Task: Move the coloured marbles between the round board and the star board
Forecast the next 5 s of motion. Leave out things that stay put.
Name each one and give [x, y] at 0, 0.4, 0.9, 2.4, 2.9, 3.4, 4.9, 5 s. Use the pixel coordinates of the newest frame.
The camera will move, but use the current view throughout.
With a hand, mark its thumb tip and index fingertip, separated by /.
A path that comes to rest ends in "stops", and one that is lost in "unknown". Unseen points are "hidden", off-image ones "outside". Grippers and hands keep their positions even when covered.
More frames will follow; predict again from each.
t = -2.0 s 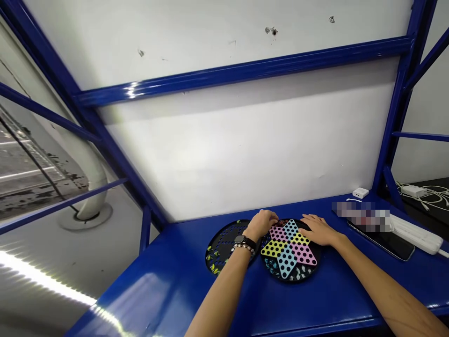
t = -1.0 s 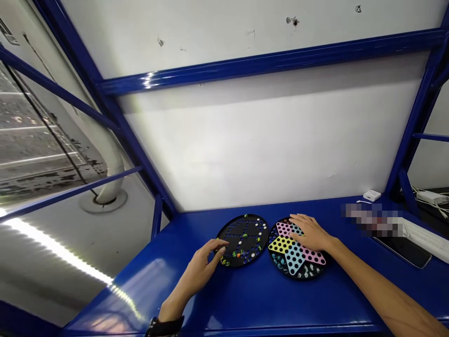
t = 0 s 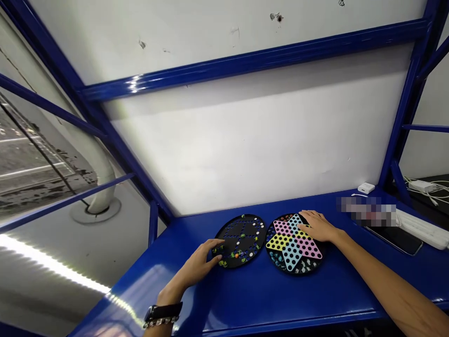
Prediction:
left hand: [221, 253]/[226, 242] [222, 253]/[229, 242] [228, 253]/[226, 234] [239, 220]/[235, 222] [269, 207]/[268, 211] [313, 221]/[313, 215] [239, 221]/[241, 224] [240, 226]/[240, 232]

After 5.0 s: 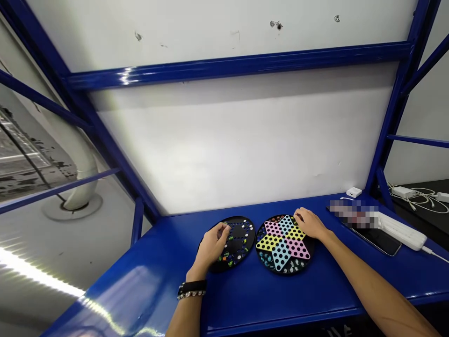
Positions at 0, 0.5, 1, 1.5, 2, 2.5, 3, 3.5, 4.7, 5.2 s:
left hand: [230, 227]/[230, 233] [230, 258]/[229, 254] [227, 248]/[228, 247] [222, 240]/[225, 239] [228, 241]/[231, 238] [255, 230]/[259, 228] [297, 222]/[298, 224] [222, 246]/[224, 244] [239, 223]/[240, 225] [250, 219]/[248, 220]
right hand: [296, 215]/[296, 221] [294, 217]/[296, 222] [294, 218]/[296, 222] [294, 216]/[297, 221] [294, 217]/[296, 221] [301, 206]/[298, 214] [303, 205]/[300, 212] [297, 211]/[300, 222] [294, 211]/[302, 223] [296, 207]/[300, 222]

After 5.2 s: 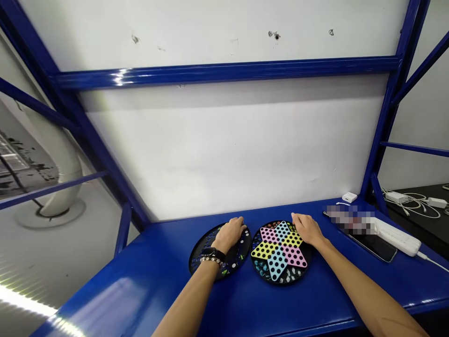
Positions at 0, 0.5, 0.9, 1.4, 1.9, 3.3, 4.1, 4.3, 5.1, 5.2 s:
left hand: [245, 225]/[244, 226] [313, 243]/[307, 241] [229, 247]/[227, 248] [215, 265]/[218, 262] [224, 268]/[227, 272] [242, 259]/[238, 270] [223, 226]/[215, 231] [224, 226]/[217, 233] [312, 245]/[304, 252] [313, 248]/[302, 248]
right hand: [293, 213]/[297, 228] [301, 206]/[299, 221] [297, 209]/[299, 225] [296, 210]/[299, 226] [295, 211]/[298, 227] [294, 212]/[298, 228] [292, 213]/[299, 229] [292, 214]/[298, 230] [298, 207]/[298, 221] [297, 207]/[298, 222]

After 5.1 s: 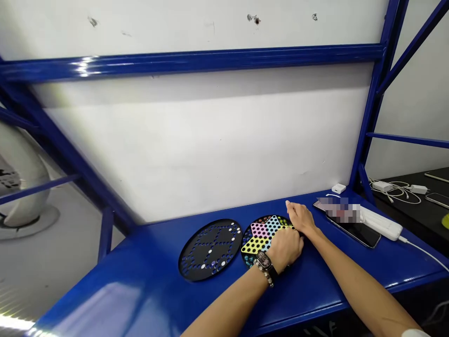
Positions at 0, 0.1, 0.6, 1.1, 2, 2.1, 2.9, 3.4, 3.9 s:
round black game board with printed face: [210, 250] [210, 250] [210, 250] [210, 250] [213, 282] [257, 282] [272, 246] stops
left hand: [302, 238]/[294, 245] [303, 240]/[293, 241] [302, 235]/[297, 236] [287, 244]/[296, 246] [185, 254]/[174, 275] [231, 233]/[220, 250] [254, 229]/[251, 224] [254, 226]/[256, 220] [254, 227]/[258, 219]
right hand: [288, 201]/[289, 215] [287, 202]/[289, 216] [290, 199]/[292, 214] [289, 201]/[291, 215] [288, 199]/[285, 212] [289, 199]/[287, 212] [278, 217]/[280, 218] [273, 227]/[272, 215] [273, 229]/[271, 215]

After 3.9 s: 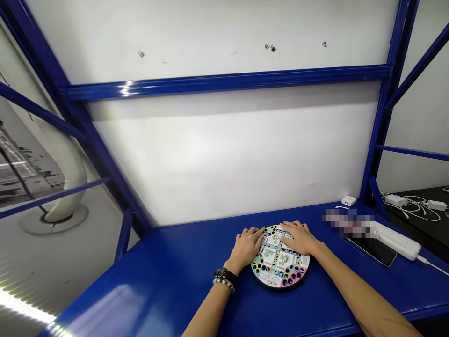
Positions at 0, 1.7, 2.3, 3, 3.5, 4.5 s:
round black game board with printed face: [280, 256] [273, 259] [211, 246] stops
colourful star checkers board: hidden hidden [278, 264] [282, 254] stops
left hand: [263, 236]/[266, 228] [250, 230]/[246, 228] [225, 259]/[221, 262] [266, 267]/[266, 265] [265, 266]/[264, 269] [271, 268]/[266, 273]

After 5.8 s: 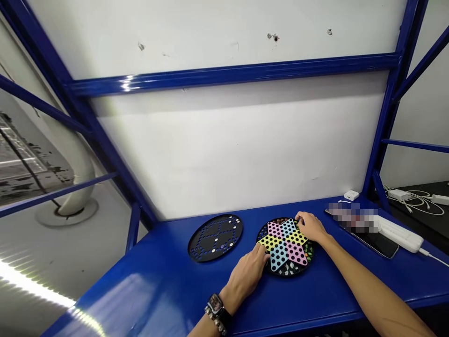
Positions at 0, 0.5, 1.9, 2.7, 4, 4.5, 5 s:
left hand: [267, 255]/[265, 260] [234, 230]/[235, 238] [268, 263]/[266, 266] [258, 243]/[259, 243] [267, 230]/[266, 234] [257, 221]/[255, 233] [234, 223]/[230, 228]

